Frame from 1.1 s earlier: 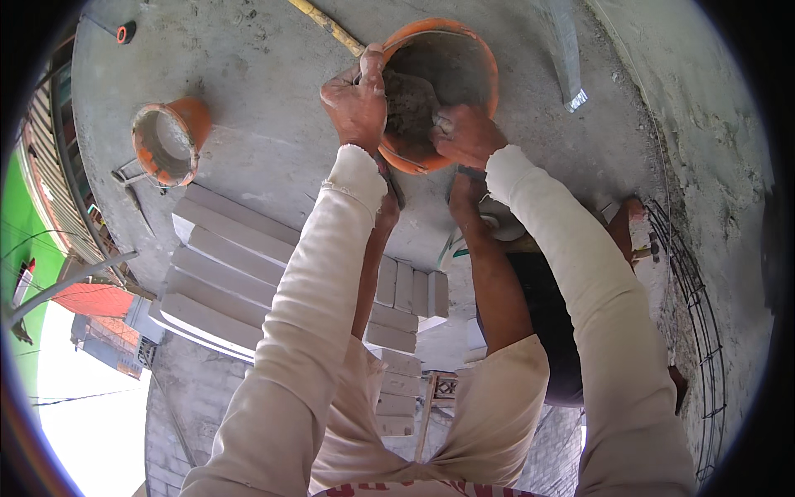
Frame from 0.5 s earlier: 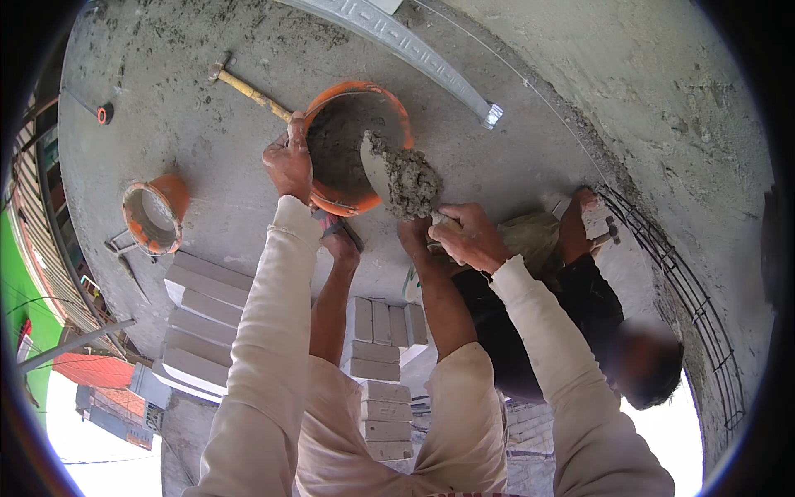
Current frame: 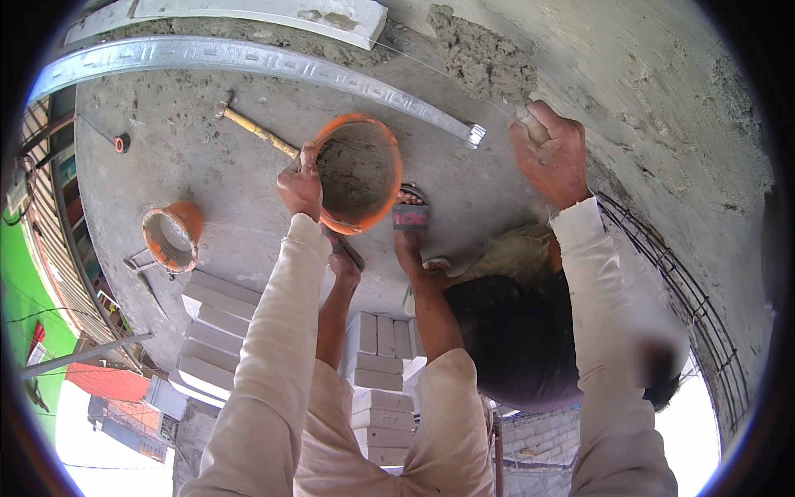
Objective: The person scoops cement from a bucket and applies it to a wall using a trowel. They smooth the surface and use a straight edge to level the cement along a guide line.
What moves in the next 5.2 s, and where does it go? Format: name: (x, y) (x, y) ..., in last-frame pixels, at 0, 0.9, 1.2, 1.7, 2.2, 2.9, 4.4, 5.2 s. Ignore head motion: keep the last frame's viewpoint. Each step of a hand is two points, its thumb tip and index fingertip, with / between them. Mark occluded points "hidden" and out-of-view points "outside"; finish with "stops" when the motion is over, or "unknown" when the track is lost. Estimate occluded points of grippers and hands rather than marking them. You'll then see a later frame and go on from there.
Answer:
orange bucket of cement: (355, 173) (355, 173) (356, 169) (346, 173) (348, 170) (350, 171) (354, 234) (263, 341)
metal trowel: (488, 68) (364, 182) (348, 195) (454, 115) (455, 137) (342, 199) (364, 222) (280, 335)
left hand: (311, 143)/(311, 155) (314, 141)/(318, 177) (312, 132)/(316, 168) (295, 140)/(299, 163) (297, 138)/(301, 170) (300, 139)/(302, 177) (321, 212)/(302, 261) (217, 325)/(209, 374)
right hand: (516, 128)/(528, 132) (390, 198)/(399, 191) (373, 219)/(384, 219) (485, 176)/(494, 171) (470, 156)/(477, 143) (367, 216)/(375, 215) (399, 249)/(402, 241) (314, 374)/(327, 371)

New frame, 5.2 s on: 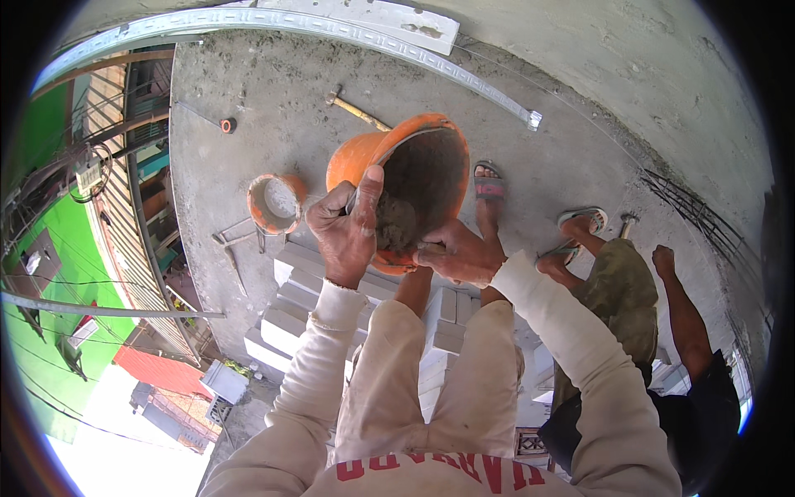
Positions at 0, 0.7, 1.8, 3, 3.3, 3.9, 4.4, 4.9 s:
orange bucket of cement: (404, 186) (431, 206) (481, 164) (430, 149) (437, 145) (433, 145) stops
metal trowel: (397, 226) (543, 93) (486, 173) (421, 171) (451, 158) (562, 109) (561, 117) (534, 86)
left hand: (374, 171)/(348, 223) (399, 201)/(392, 237) (475, 150)/(467, 183) (397, 134)/(389, 159) (399, 124)/(396, 149) (390, 124)/(394, 146) stops
right hand: (422, 260)/(431, 263) (564, 131)/(576, 138) (507, 176)/(510, 174) (444, 180)/(452, 185) (484, 175)/(494, 185) (575, 124)/(581, 117) (573, 134)/(579, 126) (555, 115)/(557, 98)

